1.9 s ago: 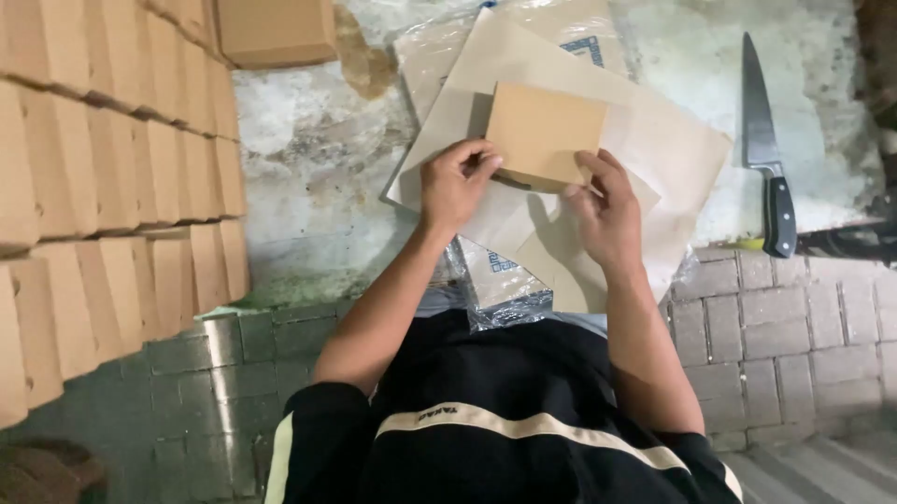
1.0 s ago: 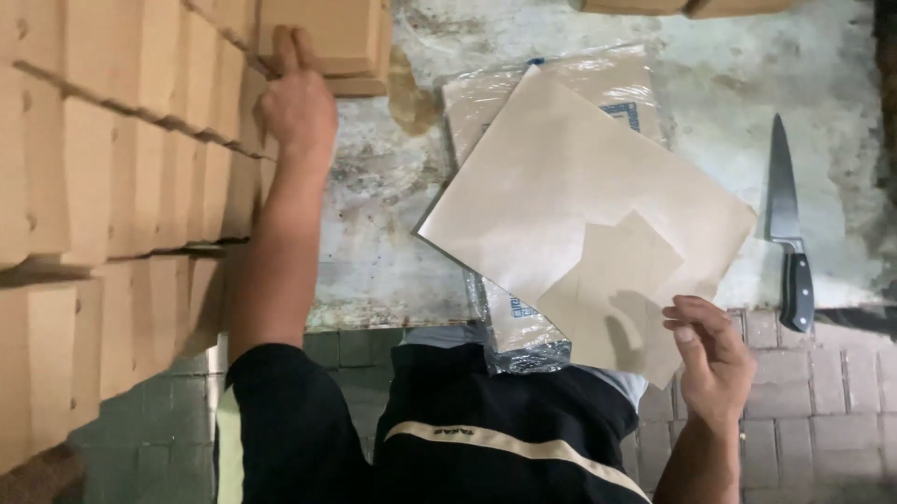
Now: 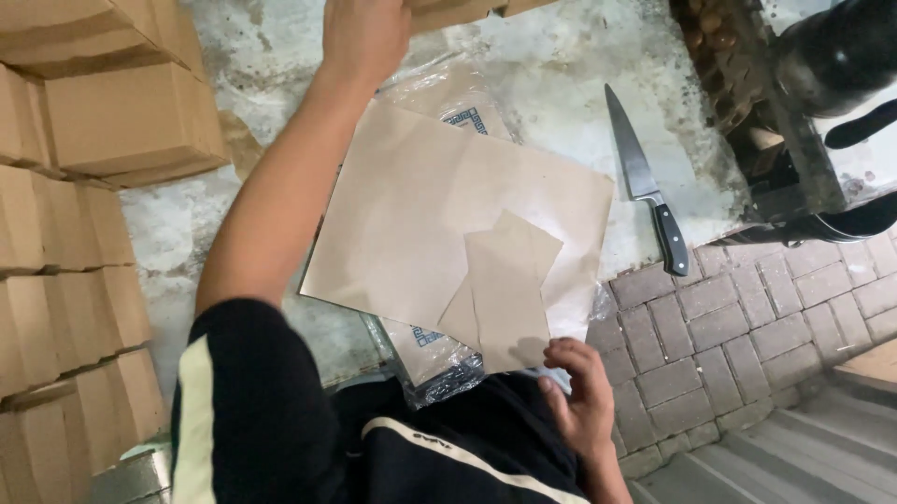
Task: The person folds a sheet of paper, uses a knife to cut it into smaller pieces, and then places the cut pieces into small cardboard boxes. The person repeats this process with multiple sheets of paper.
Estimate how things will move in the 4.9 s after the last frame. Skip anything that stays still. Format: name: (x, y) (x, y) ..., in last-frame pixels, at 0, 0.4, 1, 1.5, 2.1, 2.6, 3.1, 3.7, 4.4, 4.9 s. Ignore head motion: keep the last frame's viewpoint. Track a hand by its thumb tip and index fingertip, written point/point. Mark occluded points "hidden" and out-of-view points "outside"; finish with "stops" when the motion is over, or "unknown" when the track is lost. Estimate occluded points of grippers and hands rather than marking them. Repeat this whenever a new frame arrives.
small brown cardboard box: (476, 154) (507, 279) (416, 228) (413, 253) (402, 238) (402, 238) (415, 240) (426, 233) (440, 278) (431, 284)
small brown paper liner: (507, 298) (507, 298) (498, 307) (623, 304) (447, 270) (430, 279) (427, 282) (425, 291) hidden hidden
right hand: (547, 377)/(554, 349) (545, 286)/(561, 238) (507, 387)/(513, 331) (665, 319)/(666, 302) (495, 264)/(516, 251) (468, 280)/(482, 261) (481, 291)/(477, 282) (461, 331)/(491, 264) (489, 323)/(509, 273) (458, 311)/(482, 272)

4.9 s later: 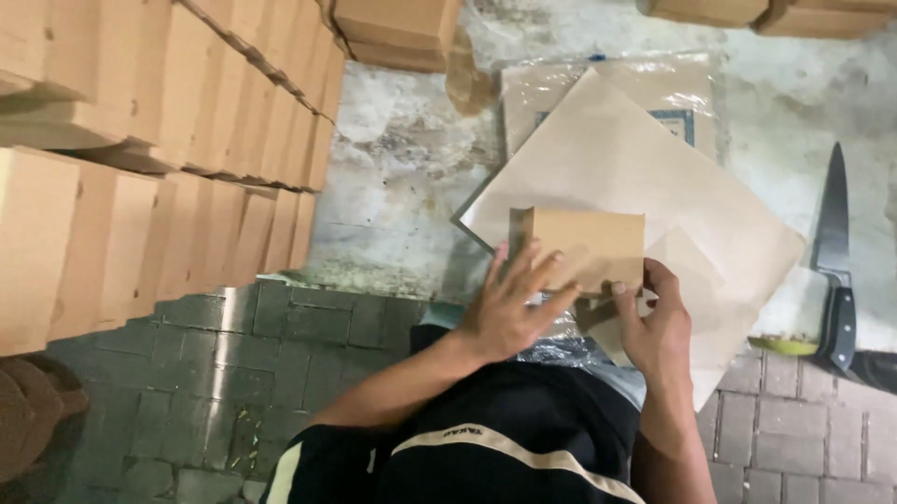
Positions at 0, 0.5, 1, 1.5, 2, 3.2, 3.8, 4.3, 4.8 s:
small brown cardboard box: (586, 252) (506, 156) outside outside stops
small brown cardboard box: (708, 11) (708, 11) (708, 11) hidden hidden (690, 275) (592, 211) (659, 263) (715, 256)
small brown paper liner: (670, 273) (670, 273) (670, 273) (670, 273) (670, 273) hidden (657, 297) (827, 361) (660, 285)
left hand: (565, 302)/(577, 271) (486, 179)/(505, 164) (366, 10)/outside unknown
right hand: (616, 284)/(650, 260) (550, 278)/(580, 220) (652, 325)/(661, 298) (670, 358)/(684, 344) (632, 357)/(650, 335) (691, 343)/(714, 300) (643, 358)/(637, 333) (856, 388)/(883, 371) (718, 328)/(752, 321)

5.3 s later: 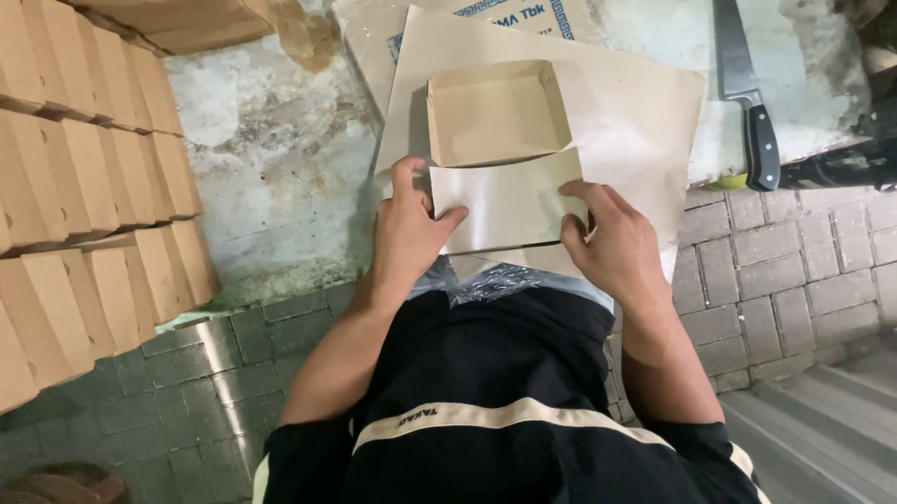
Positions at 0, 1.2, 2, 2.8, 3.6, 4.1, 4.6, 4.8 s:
small brown cardboard box: (500, 154) (500, 154) (516, 177) (437, 200) outside outside stops
left hand: (457, 213)/(419, 170) (445, 159)/(412, 126) (446, 222)/(480, 203) (474, 270)/(432, 209) outside (310, 66)/(281, 38) (392, 122)/(383, 98) (436, 89)/(433, 35)
right hand: (570, 221)/(568, 190) (542, 243)/(576, 181) (546, 234)/(601, 174) (538, 201)/(540, 176) (428, 241)/(412, 218) (670, 227)/(702, 208) (652, 240)/(670, 220) (601, 267)/(611, 266)

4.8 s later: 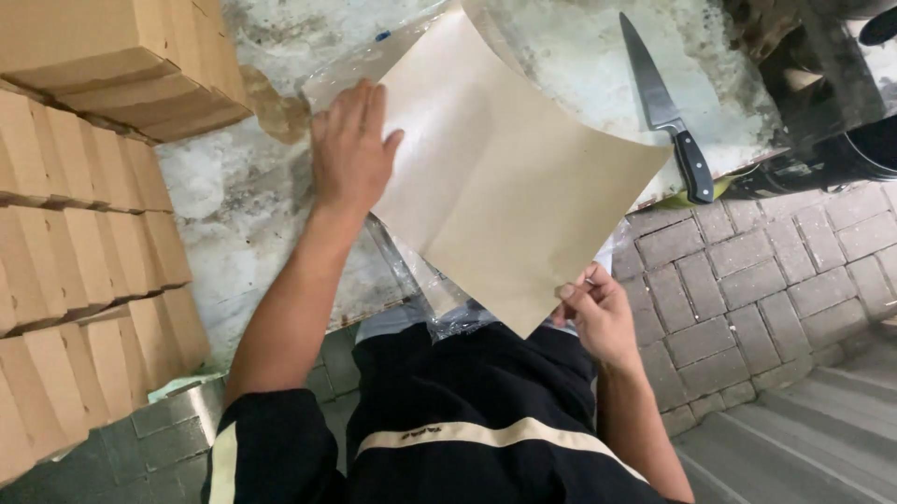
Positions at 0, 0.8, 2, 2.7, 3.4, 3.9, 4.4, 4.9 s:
large brown paper sheet: (498, 182) (501, 201) (597, 300) (620, 242) (479, 153) (483, 181) (482, 190) (483, 192)
left hand: (398, 144)/(389, 101) (350, 262)/(369, 224) (597, 300)/(597, 281) (572, 251)/(595, 256) (389, 238)/(379, 227) (403, 236)/(390, 254) (389, 223)/(378, 253) (380, 215)/(366, 243)
right hand: (567, 285)/(577, 283) (604, 192)/(606, 178) (612, 316)/(616, 307) (721, 320)/(726, 293) (576, 202)/(583, 184) (574, 197)/(581, 206) (569, 190)/(583, 204) (567, 185)/(582, 203)

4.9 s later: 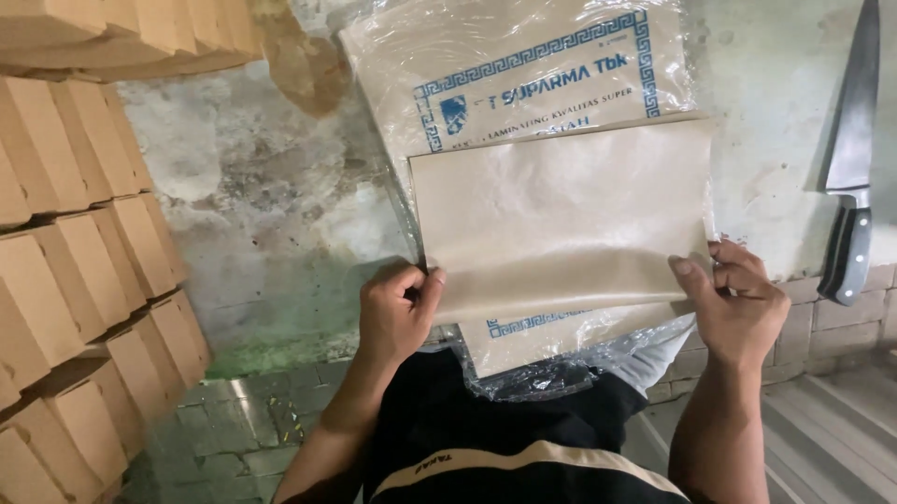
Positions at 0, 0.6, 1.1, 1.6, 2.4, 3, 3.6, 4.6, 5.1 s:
large brown paper sheet: (563, 221) (562, 217) (561, 214) (561, 205) (579, 221) (566, 226) (546, 210) (531, 225) (535, 188)
left hand: (440, 273)/(416, 307) (571, 258)/(562, 178) (563, 263)/(555, 169) (561, 305)/(560, 165) (572, 313)/(552, 175) (536, 313)/(533, 209) (557, 306)/(490, 233) (639, 185)/(660, 134) (581, 320)/(593, 271)
right hand: (683, 259)/(695, 289) (677, 258)/(696, 281) (679, 251)/(698, 271) (678, 247)/(706, 280) (587, 313)/(612, 310) (609, 306)/(654, 284) (698, 300)/(717, 300) (574, 424)/(582, 400) (832, 301)/outside

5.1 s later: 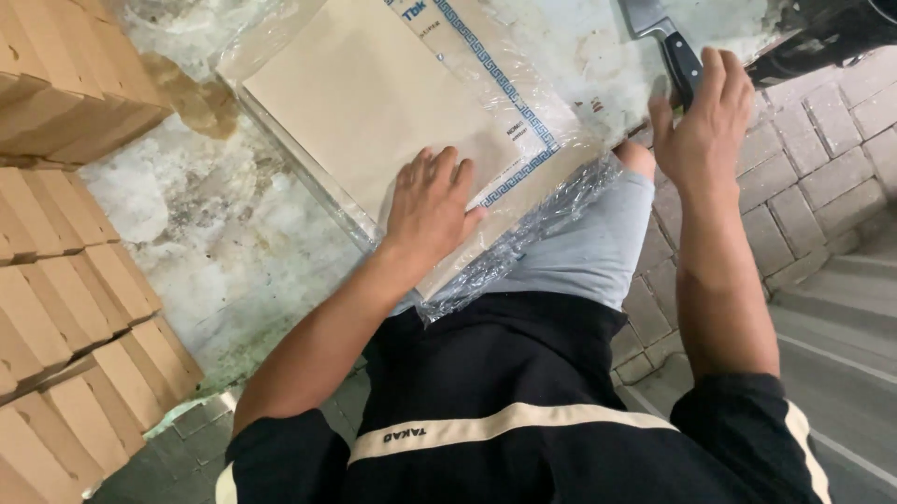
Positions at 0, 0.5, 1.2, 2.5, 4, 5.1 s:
large brown paper sheet: (381, 109) (377, 97) (369, 104) (396, 92) (414, 106) (419, 134)
black-handled chef's knife: (652, 21) (681, 88) (584, 252) (529, 212) (532, 222) (531, 227)
left hand: (481, 210)/(464, 161) (461, 189)/(457, 188) (459, 190)/(454, 191) (512, 160)/(487, 89) (520, 206)/(502, 132) (503, 166)/(480, 104)
right hand: (662, 101)/(705, 54) (665, 152)/(693, 134) (623, 313)/(620, 283) (536, 267)/(529, 252) (542, 286)/(532, 262) (535, 275)/(526, 261)

